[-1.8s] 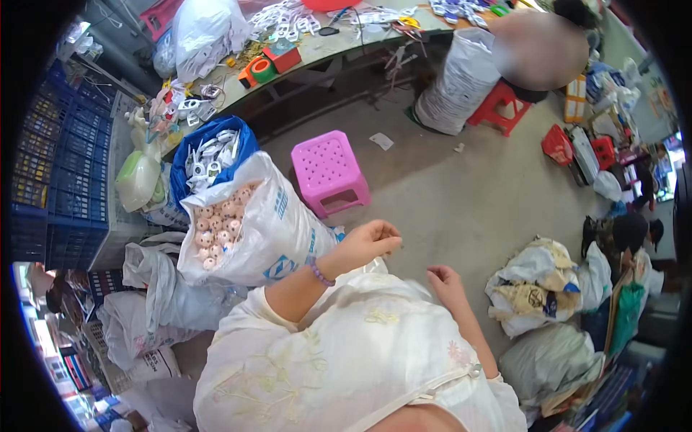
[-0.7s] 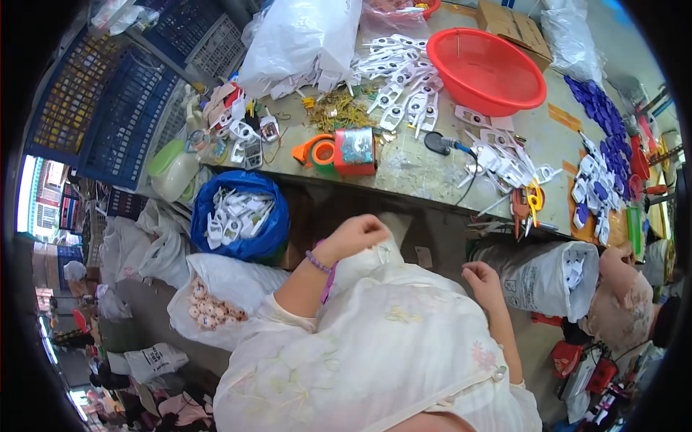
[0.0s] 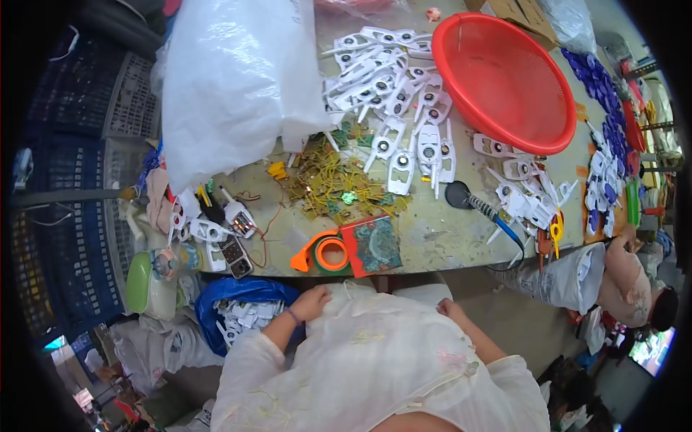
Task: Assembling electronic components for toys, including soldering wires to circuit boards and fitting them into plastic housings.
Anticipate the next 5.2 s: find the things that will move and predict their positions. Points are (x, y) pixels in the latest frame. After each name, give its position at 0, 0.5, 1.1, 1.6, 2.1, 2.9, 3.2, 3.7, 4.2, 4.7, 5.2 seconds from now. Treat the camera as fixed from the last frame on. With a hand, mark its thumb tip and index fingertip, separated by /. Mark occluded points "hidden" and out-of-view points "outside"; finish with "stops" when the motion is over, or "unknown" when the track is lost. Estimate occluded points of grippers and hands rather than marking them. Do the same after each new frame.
white toy back housing with battery wires: hidden hidden hidden hidden hidden (253, 221) (330, 246) (333, 256) (328, 250) stops
green circuit board with yellow wires: hidden hidden hidden hidden hidden hidden hidden hidden (377, 248) (360, 227) (367, 250)
left hand: (330, 301)/(327, 300) (388, 291)/(391, 289) (383, 273)/(385, 272) (342, 291)/(346, 282) (227, 193)/(226, 183) (230, 222)/(234, 217) (331, 260)/(336, 258) (344, 271)/(333, 249) (362, 248)/(366, 231) (351, 237)/(350, 225) (334, 275)/(338, 269)
right hand: (437, 310)/(437, 308) (435, 325)/(429, 331) (422, 293)/(419, 300) (394, 285)/(398, 278) (403, 293)/(400, 288) (393, 288)/(390, 283) (397, 291)/(395, 286) (414, 195)/(418, 190) (382, 245)/(373, 238) (369, 243)/(379, 224) (376, 251)/(368, 241)

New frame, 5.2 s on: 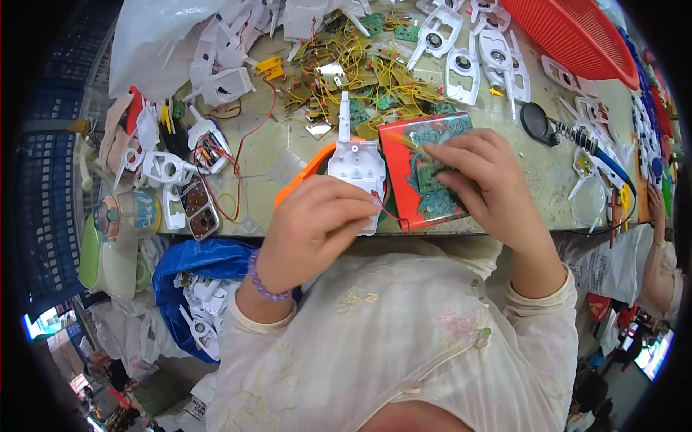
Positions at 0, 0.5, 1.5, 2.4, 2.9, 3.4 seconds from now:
green circuit board with yellow wires: (430, 173) (430, 176) (430, 176) (426, 177) (426, 160) (427, 162)
left hand: (361, 223)/(372, 209) (394, 227)/(400, 214) (395, 217)/(401, 205) (400, 196)/(404, 186) stops
right hand: (446, 179)/(435, 154) (425, 230)/(422, 215) (427, 235)/(425, 222) (426, 215)/(440, 180) (594, 183)/(606, 185) (619, 158)/(611, 158)

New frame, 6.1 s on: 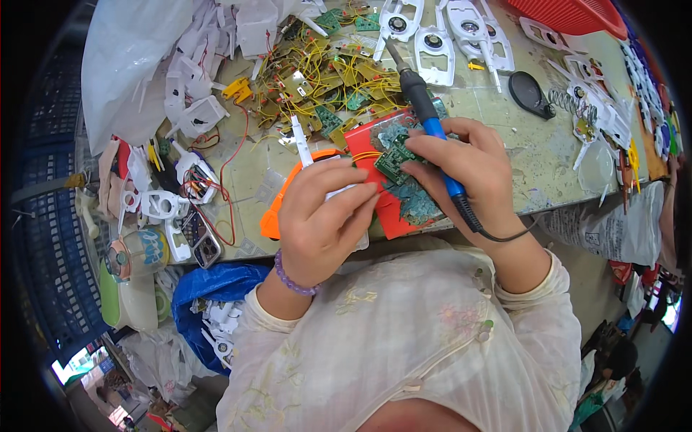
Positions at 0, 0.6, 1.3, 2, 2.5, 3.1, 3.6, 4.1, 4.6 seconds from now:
blue and black soldering iron: (423, 108) (421, 107) (421, 110) (410, 114) (406, 112) stops
left hand: (372, 203)/(377, 188) (357, 222)/(364, 209) (376, 201)/(374, 193) (369, 188)/(377, 176) (375, 188)/(382, 178) (373, 196)/(384, 181) (373, 198)/(382, 185) (372, 199)/(382, 183) (379, 206)/(387, 191)
right hand: (415, 166)/(416, 144) (412, 164)/(414, 143) (419, 169)/(412, 149) (416, 177)/(405, 156) (415, 174)/(400, 152) stops

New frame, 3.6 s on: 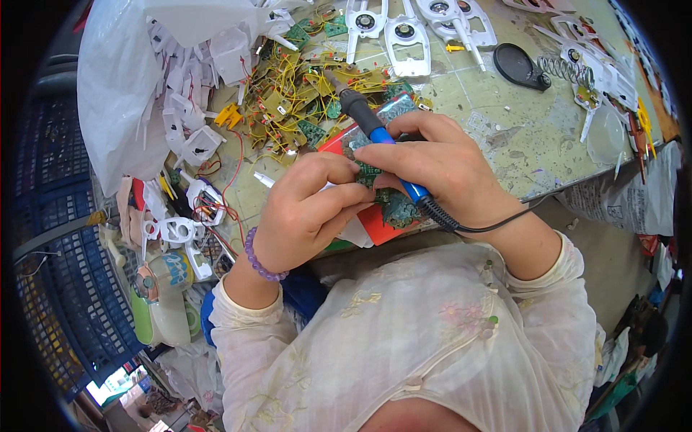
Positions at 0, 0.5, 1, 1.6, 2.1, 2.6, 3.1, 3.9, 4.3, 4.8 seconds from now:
green circuit board with yellow wires: (368, 173) (365, 173) (372, 175) (374, 180) stops
blue and black soldering iron: (369, 120) (369, 123) (368, 122) (528, 200) (505, 201) (502, 203) (501, 209) (663, 168) (606, 82) (586, 76)
left hand: (359, 206)/(363, 194) (357, 208)/(362, 192) (365, 213)/(369, 199) (368, 206)/(370, 199) (367, 210)/(371, 201) (370, 209)/(372, 202) (369, 214)/(372, 207) (366, 214)/(365, 206) (376, 210)/(372, 199) (393, 189)/(355, 163)
right hand: (388, 179)/(368, 160) (391, 178)/(371, 158) (388, 180)/(366, 158) (594, 215)/(562, 202) (564, 215)/(540, 204) (562, 217)/(537, 208) (552, 231)/(533, 215) unknown

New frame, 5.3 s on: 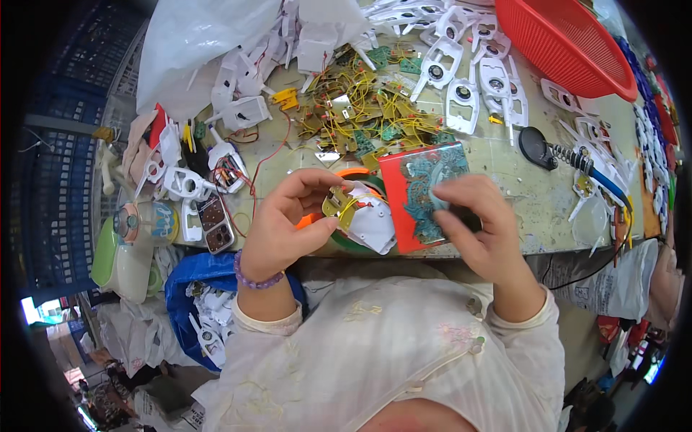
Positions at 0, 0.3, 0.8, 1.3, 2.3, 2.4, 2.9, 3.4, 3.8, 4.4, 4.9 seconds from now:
white toy back housing with battery wires: (368, 220) (364, 220) (328, 195) stops
green circuit board with yellow wires: (339, 206) (328, 212) (356, 191) (342, 191) (328, 218) (331, 218) hidden hidden hidden hidden hidden
blue and black soldering iron: (587, 166) (587, 166) (587, 166) (587, 166) (587, 166) (587, 166) (587, 166) (587, 166) (592, 169) (632, 278) (503, 269)
white toy front housing with speaker: (462, 103) (462, 103) (462, 103) (465, 101) (442, 183) (442, 179) (420, 178) (422, 177) stops
left hand: (333, 224)/(337, 178) (319, 230)/(324, 185) (353, 196)/(357, 186) (359, 192)/(360, 175) (331, 185)/(331, 178) (330, 185)/(329, 178) (408, 214)/(412, 206) (414, 212)/(413, 207) stops
right hand: (439, 217)/(440, 193) (381, 207)/(366, 181) (372, 203)/(375, 192) (468, 137)/(465, 126) (443, 228)/(443, 206) (438, 230)/(436, 209) (464, 222)/(451, 209) (537, 205)/(546, 196) (604, 174)/(614, 171) (641, 293)/(642, 285) (522, 312)/(528, 286)

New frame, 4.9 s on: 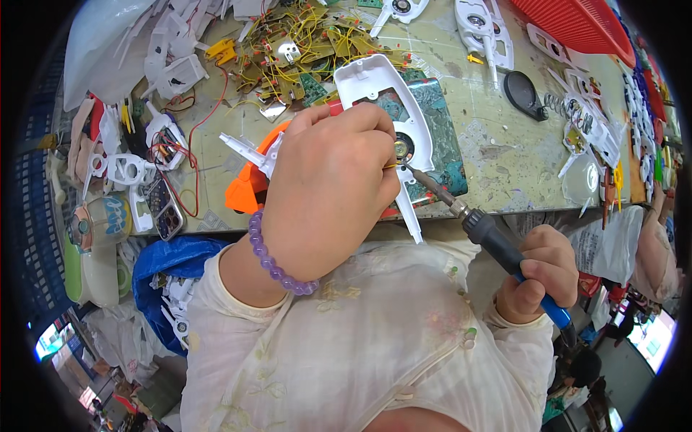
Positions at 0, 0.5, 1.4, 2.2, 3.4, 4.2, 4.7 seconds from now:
blue and black soldering iron: (502, 247) (485, 255) (544, 218) (479, 139) (515, 239) (493, 248) (556, 242)
white toy front housing with speaker: (391, 125) (392, 125) (390, 124) (383, 127) (399, 119) (405, 118) (408, 118)
left hand: (385, 168)/(377, 167) (385, 168)/(377, 167) (386, 165)/(380, 165) (368, 199)/(370, 179) (379, 167)/(380, 162) unknown
right hand: (524, 302)/(528, 264) (480, 304)/(504, 286) (512, 287)/(555, 248) (445, 186)/(484, 153) (510, 283)/(522, 262) (481, 293)/(495, 276) (550, 281)/(561, 262)

